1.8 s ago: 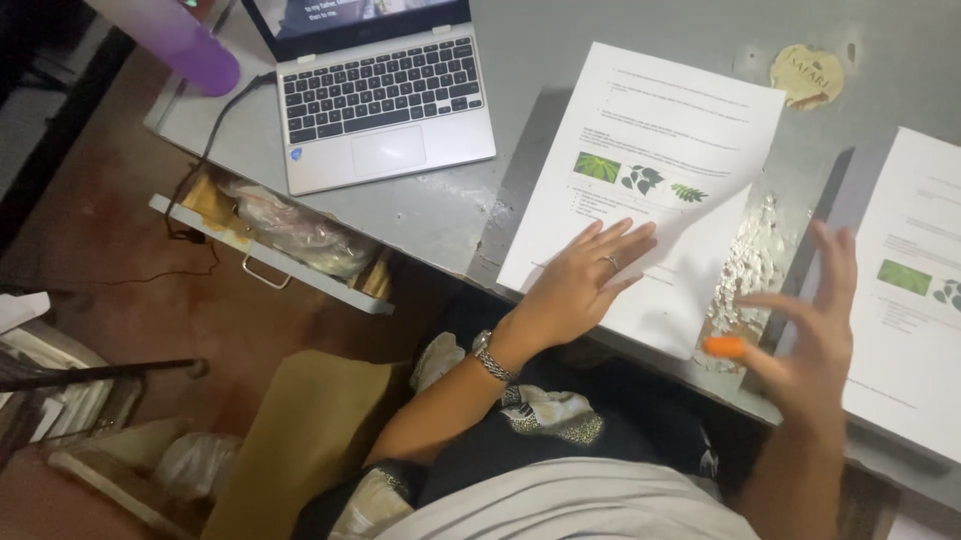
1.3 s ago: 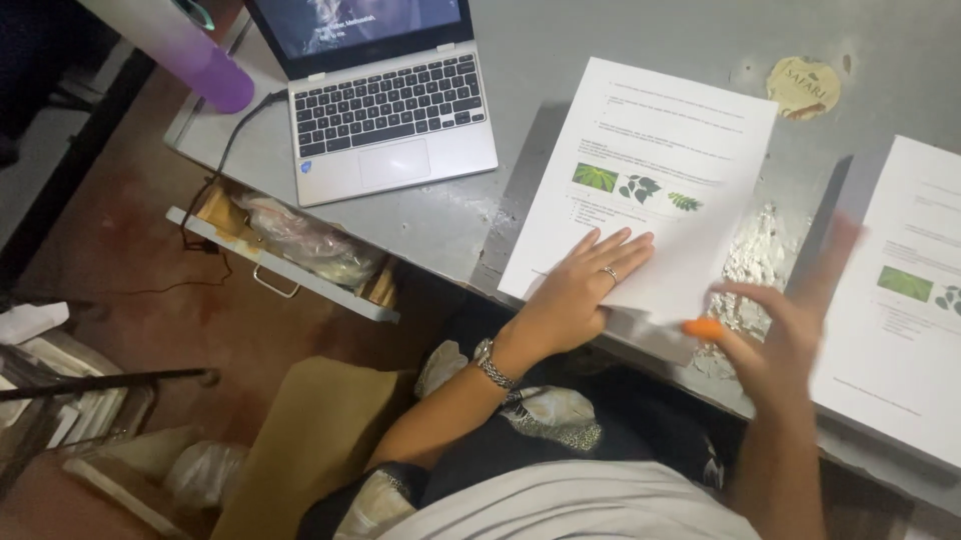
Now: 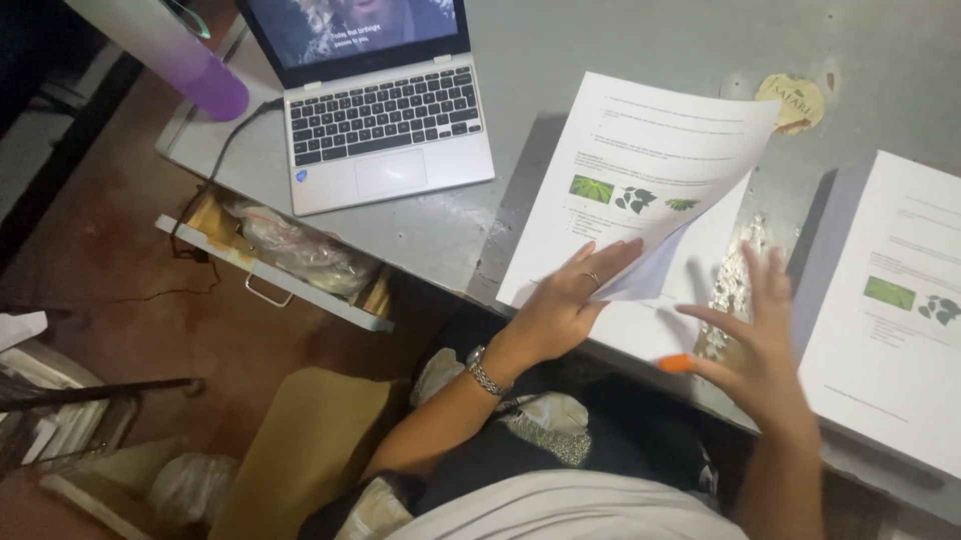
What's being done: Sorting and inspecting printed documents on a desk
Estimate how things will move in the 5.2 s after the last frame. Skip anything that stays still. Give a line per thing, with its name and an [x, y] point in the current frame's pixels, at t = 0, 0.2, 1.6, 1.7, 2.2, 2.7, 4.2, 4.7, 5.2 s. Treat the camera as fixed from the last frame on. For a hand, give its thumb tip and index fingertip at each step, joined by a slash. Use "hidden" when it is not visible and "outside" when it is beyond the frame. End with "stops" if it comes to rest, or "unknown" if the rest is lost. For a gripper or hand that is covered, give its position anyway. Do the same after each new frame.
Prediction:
sheaf of printed worksheets with leaf pictures: [634, 214] [633, 213] [636, 218] [639, 218] [636, 217] [634, 217] [587, 439] [723, 295] [645, 282]
left hand: [609, 293]/[635, 244] [622, 329]/[653, 259] [616, 307]/[648, 253] [614, 326]/[652, 260] [622, 309]/[650, 258] [631, 303]/[645, 254] [502, 346]/[493, 272] [530, 298]/[510, 286] [513, 277]/[489, 258]
right hand: [670, 362]/[675, 307] [649, 314]/[664, 279] [665, 348]/[674, 299] [674, 312]/[683, 269] [652, 344]/[688, 265] [647, 351]/[692, 269] [753, 476]/[708, 440] [822, 353]/[859, 343] [730, 329]/[740, 312]

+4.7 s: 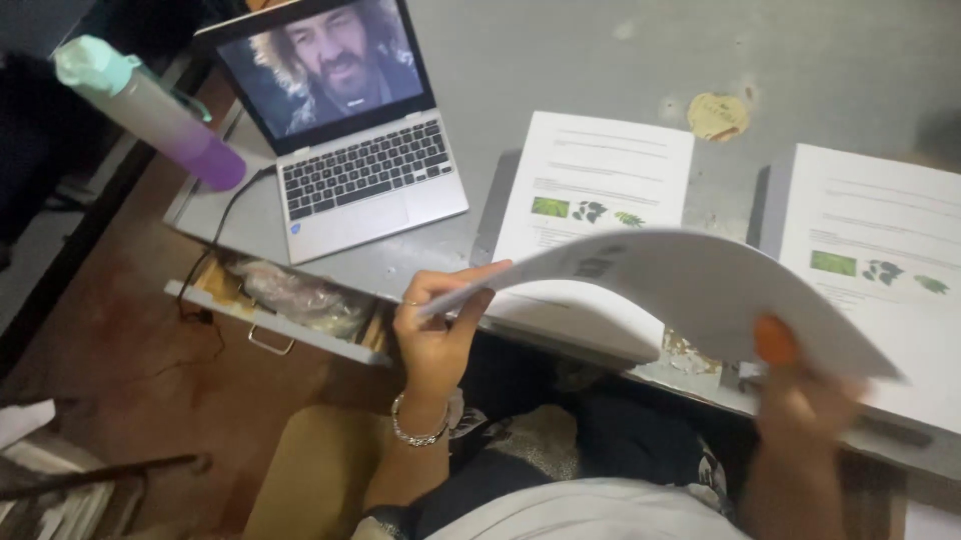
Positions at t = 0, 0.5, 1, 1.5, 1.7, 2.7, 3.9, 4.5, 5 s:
sheaf of printed worksheets with leaf pictures: [661, 278] [600, 281] [575, 292] [573, 315] [687, 355] [893, 260] [873, 272] stops
left hand: [490, 294]/[471, 286] [484, 289]/[462, 276] [477, 287]/[463, 283] [472, 285]/[455, 277] [573, 294]/[563, 287] [763, 336]/[782, 292] [742, 347]/[769, 294] [585, 300]/[607, 276] [573, 300]/[591, 262]
right hand: [768, 326]/[798, 313] [686, 316]/[695, 301] [672, 315]/[678, 298] [732, 388]/[727, 340] [846, 428]/[837, 398] [905, 356]/[905, 361] [898, 421]/[884, 414] [660, 365]/[670, 320] [641, 334]/[667, 286]

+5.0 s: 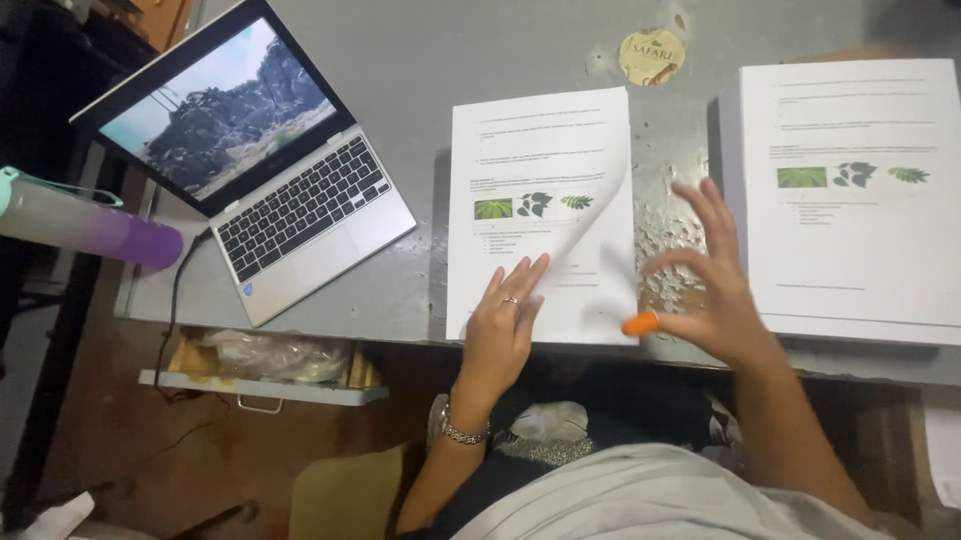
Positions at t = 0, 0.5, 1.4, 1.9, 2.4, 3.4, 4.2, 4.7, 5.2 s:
left hand: [540, 306]/[548, 262] [534, 304]/[545, 263] [557, 351]/[544, 267] [536, 327]/[542, 265] [535, 319]/[543, 268] [560, 327]/[549, 267] [568, 333]/[553, 270] [554, 317]/[550, 271] [545, 312]/[547, 272]
right hand: [614, 331]/[631, 273] [614, 340]/[623, 292] [616, 305]/[622, 286] [584, 309]/[610, 231] [597, 308]/[580, 262] [591, 314]/[587, 279] [589, 307]/[587, 282] [596, 320]/[599, 295] [600, 327]/[594, 296]

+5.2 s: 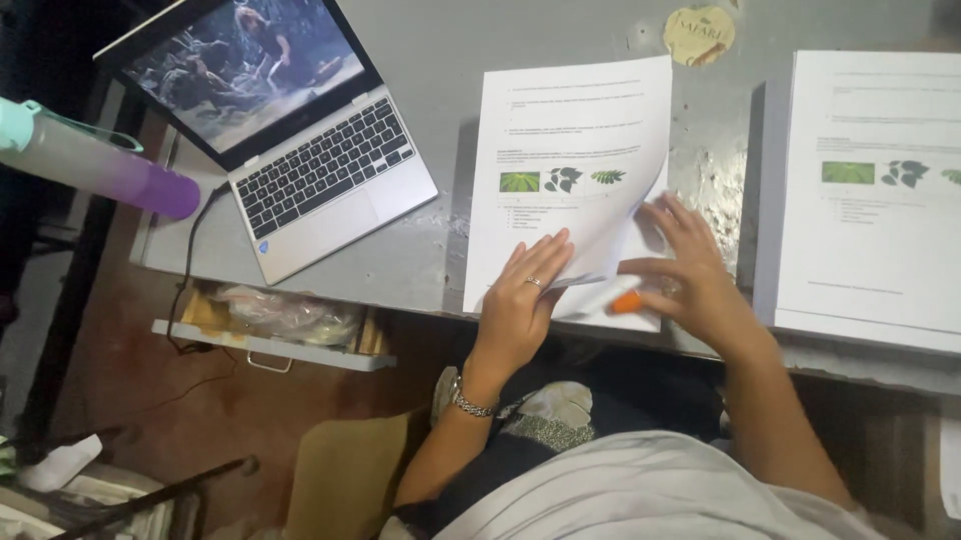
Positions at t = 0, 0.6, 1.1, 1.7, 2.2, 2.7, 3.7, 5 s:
sheaf of printed worksheets with leaf pictures: [565, 195] [564, 195] [563, 193] [517, 203] [601, 302] [599, 236] [868, 326] [906, 197]
left hand: [566, 284]/[572, 244] [559, 283]/[575, 240] [560, 279]/[570, 238] [492, 297]/[466, 248] [429, 332]/[427, 325] [462, 288]/[449, 281] [696, 270]/[675, 195] [781, 288]/[796, 236]
right hand: [619, 306]/[617, 274] [627, 304]/[614, 267] [712, 257]/[693, 198] [614, 320]/[604, 315] [794, 356]/[791, 310] [704, 270]/[724, 247] outside [933, 311]/[925, 310]

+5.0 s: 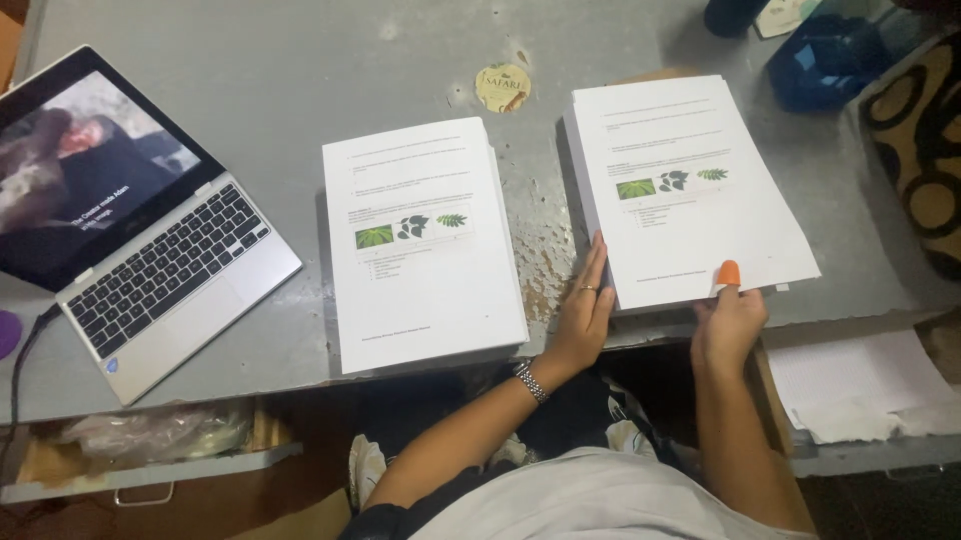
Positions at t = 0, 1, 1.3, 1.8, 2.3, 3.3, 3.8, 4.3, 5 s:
left hand: [608, 289]/[607, 244] [615, 287]/[607, 239] [616, 287]/[607, 241] [616, 312]/[602, 260] [478, 358]/[436, 304] [443, 341]/[431, 304] [441, 347]/[426, 304] [433, 347]/[426, 304] [427, 353]/[422, 307]
right hand: [734, 274]/[731, 274] [736, 270]/[730, 270] [737, 272]/[718, 281] [683, 313]/[665, 326] [516, 337]/[501, 309] [493, 350]/[485, 313] [500, 342]/[499, 304] [499, 336]/[496, 302] [494, 350]/[494, 298]

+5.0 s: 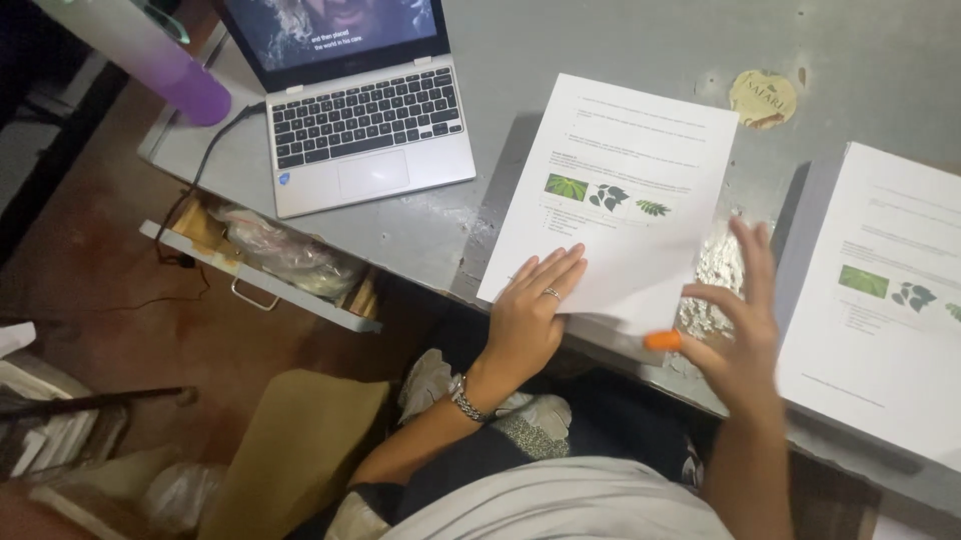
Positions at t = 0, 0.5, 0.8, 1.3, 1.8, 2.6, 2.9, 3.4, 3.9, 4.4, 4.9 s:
sheaf of printed worksheets with leaf pictures: [607, 213] [609, 210] [608, 211] [609, 211] [607, 210] [612, 208] [616, 224] [599, 323] [608, 307] [649, 271] [661, 251]
left hand: [560, 304]/[586, 262] [543, 304]/[585, 258] [552, 305]/[585, 258] [587, 311]/[588, 259] [590, 310]/[588, 255] [535, 290]/[576, 250] [477, 264]/[451, 220] [457, 297]/[457, 291] [466, 298]/[448, 296] [500, 267]/[470, 234] [504, 240]/[503, 225]
right hand: [637, 340]/[666, 292] [634, 339]/[656, 308] [617, 330]/[627, 265] [619, 317]/[651, 260] [608, 313]/[656, 289] [548, 303]/[571, 268] [660, 344]/[673, 303] [720, 376]/[741, 307] [717, 351]/[748, 310] [756, 334]/[832, 264] [770, 291]/[796, 281]

